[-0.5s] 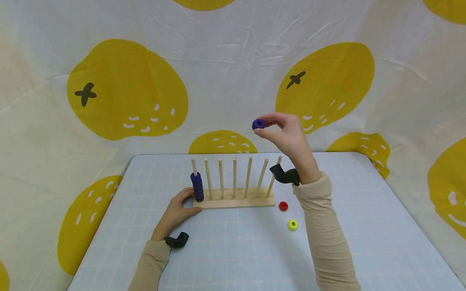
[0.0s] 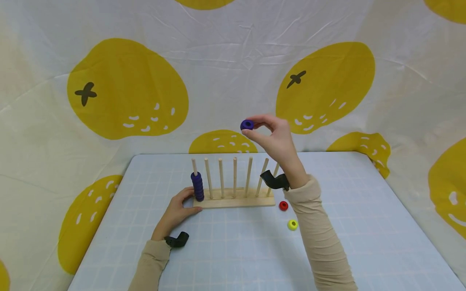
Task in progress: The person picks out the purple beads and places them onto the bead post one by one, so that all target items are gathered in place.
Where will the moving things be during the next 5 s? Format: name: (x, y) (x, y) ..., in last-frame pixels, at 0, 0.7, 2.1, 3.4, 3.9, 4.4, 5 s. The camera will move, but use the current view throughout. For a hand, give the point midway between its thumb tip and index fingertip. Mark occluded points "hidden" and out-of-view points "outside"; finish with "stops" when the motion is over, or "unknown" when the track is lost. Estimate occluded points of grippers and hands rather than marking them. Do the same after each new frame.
purple ring bead: (247, 125) (228, 128) (199, 143) (193, 158) (193, 161) (195, 171) (195, 171)
right hand: (244, 127) (226, 130) (194, 143) (188, 159) (189, 162) (189, 161) (193, 156)

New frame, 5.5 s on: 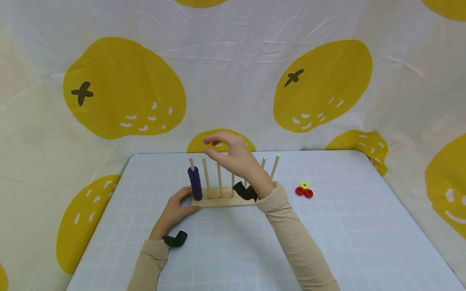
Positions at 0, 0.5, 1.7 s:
right hand: (201, 147) (219, 143) (293, 139)

